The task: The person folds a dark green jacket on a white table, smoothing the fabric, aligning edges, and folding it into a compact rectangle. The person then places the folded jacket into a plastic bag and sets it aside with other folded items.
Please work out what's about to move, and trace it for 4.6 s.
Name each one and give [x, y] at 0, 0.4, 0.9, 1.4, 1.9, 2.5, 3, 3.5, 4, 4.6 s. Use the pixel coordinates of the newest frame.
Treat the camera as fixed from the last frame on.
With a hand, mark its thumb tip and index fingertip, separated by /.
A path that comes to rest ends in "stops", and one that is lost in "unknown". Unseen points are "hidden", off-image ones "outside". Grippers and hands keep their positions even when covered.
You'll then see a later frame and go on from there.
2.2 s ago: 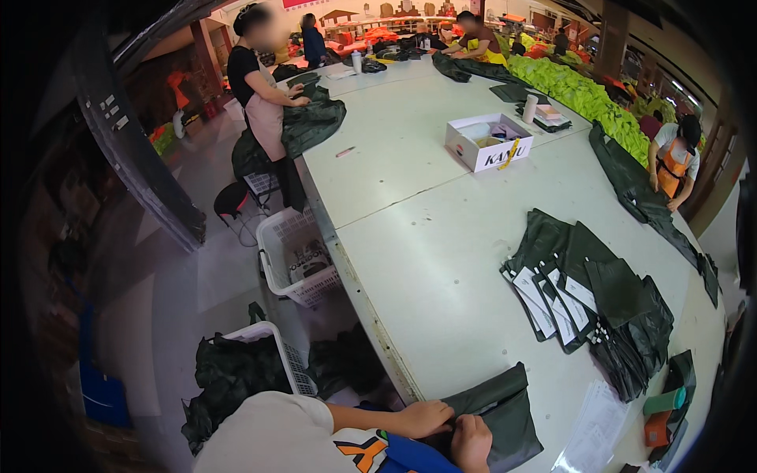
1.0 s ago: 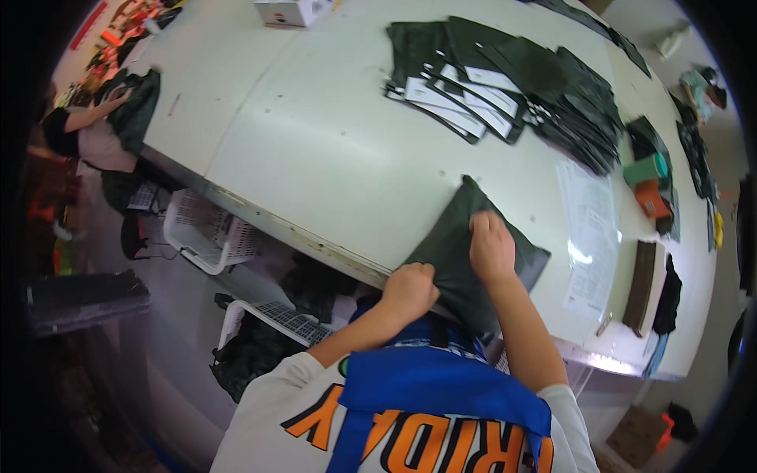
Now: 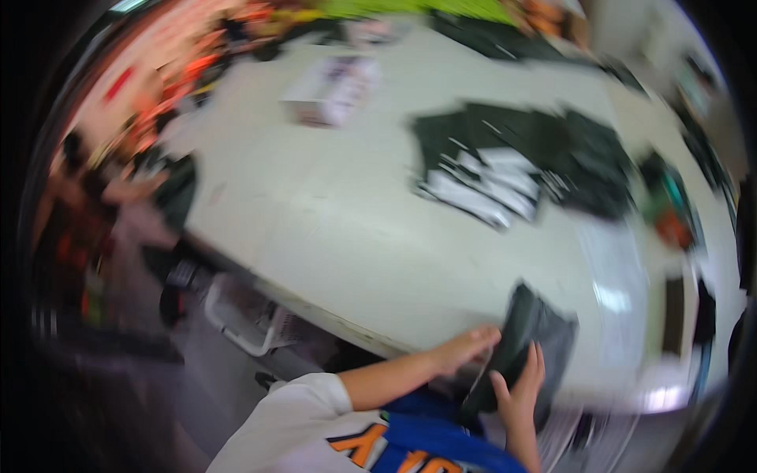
dark green packaged jacket in a printed bag: [526, 352] [578, 440] [629, 432] hidden hidden hidden hidden hidden hidden hidden
dark green hooded rain jacket: [363, 366] [363, 366] [363, 366] [363, 366] [363, 366] [348, 351] [193, 398] [453, 254] [466, 244] [381, 238]
left hand: [498, 335]/[506, 335] [546, 472]/[565, 445] [545, 464]/[549, 450] [432, 428]/[430, 420] [402, 357]/[391, 340] [354, 370]/[353, 364] [134, 434]/[131, 427] [329, 78]/[325, 47] [397, 318]/[387, 288] [334, 294]/[347, 286]
right hand: [494, 377]/[538, 345] outside/[599, 469] outside [488, 426]/[488, 414] [412, 334]/[416, 305] [421, 341]/[422, 313] [365, 363]/[355, 334] [630, 165]/[626, 160] [586, 255]/[584, 249] [400, 338]/[386, 301]

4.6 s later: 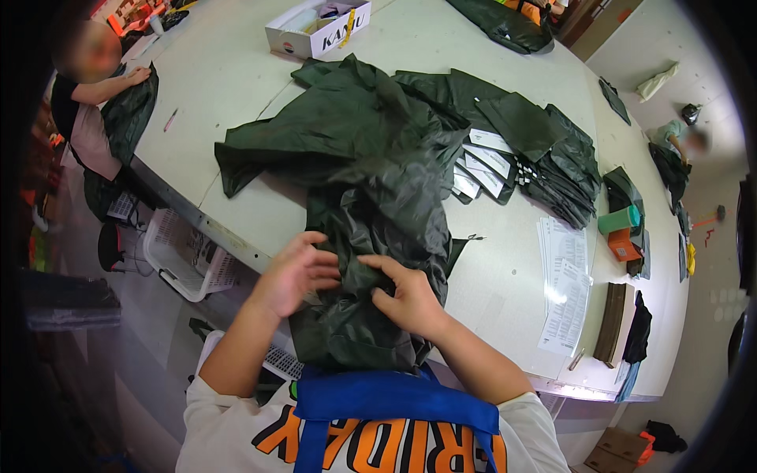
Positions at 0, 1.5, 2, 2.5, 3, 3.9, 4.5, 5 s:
dark green hooded rain jacket: [367, 189] [461, 169] [431, 172] [438, 183] [440, 205] [453, 234] stops
left hand: [300, 242]/[313, 235] [362, 124]/[366, 119] [348, 265]/[341, 228] [384, 289]/[391, 279] [390, 352]/[395, 356] [428, 348]/[435, 325] [417, 348]/[422, 330] [346, 323]/[359, 320]
right hand: [372, 300]/[361, 258] [572, 195]/[565, 185] [467, 284]/[476, 251] [458, 287]/[478, 268] [506, 326]/[496, 305] [456, 332]/[437, 328] [495, 358]/[508, 352] [500, 363]/[501, 360]

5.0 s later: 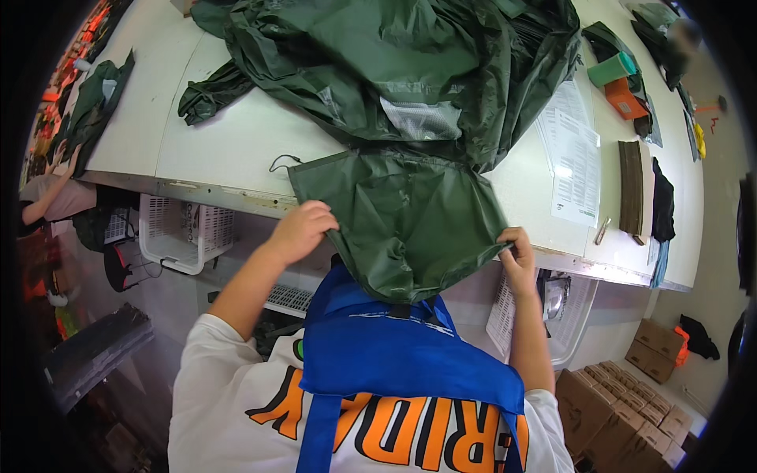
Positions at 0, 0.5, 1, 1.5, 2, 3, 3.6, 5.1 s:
left hand: [316, 226]/[328, 219] [335, 201]/[319, 205] [322, 197]/[309, 181] [414, 250]/[424, 212] [403, 249]/[411, 230] [379, 183]/[386, 170] [391, 199]/[388, 191] [407, 228]/[410, 214]
right hand: [511, 245]/[511, 241] [410, 257]/[415, 227] [402, 270]/[406, 245] [483, 233]/[524, 228] [413, 254]/[413, 225] [442, 229]/[456, 216] [440, 226]/[455, 213] [422, 232]/[426, 217]

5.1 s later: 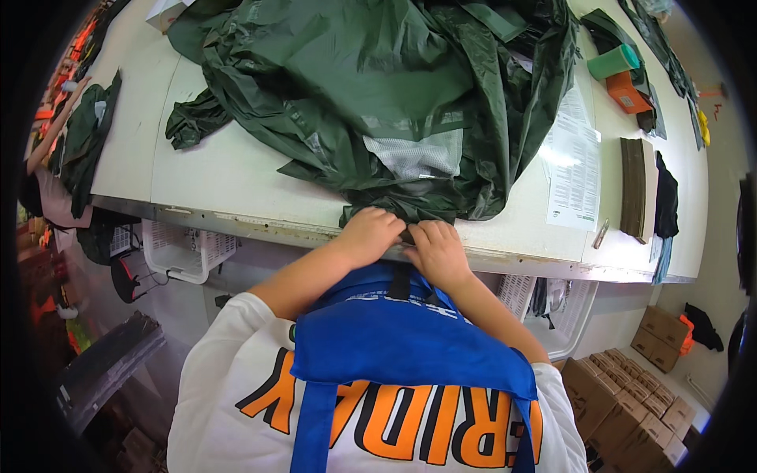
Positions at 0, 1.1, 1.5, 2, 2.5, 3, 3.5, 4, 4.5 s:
dark green hooded rain jacket: [384, 95] [372, 88] [373, 84] [372, 91] [379, 98] [383, 100] [381, 104] [389, 102] [423, 105]
left hand: [397, 243]/[399, 230] [395, 198]/[415, 175] [383, 186]/[389, 172] [366, 181]/[362, 178] [444, 208]/[446, 201] [441, 208]/[440, 204] [443, 209]/[439, 205] [341, 159]/[337, 148] [507, 177]/[477, 181]
right hand: [411, 248]/[414, 233] [445, 201]/[450, 196] [454, 201]/[456, 186] [439, 206]/[441, 196] [462, 217]/[469, 206] [465, 215]/[465, 198] [459, 213]/[463, 207] [498, 204]/[505, 201] [588, 227]/[605, 239]

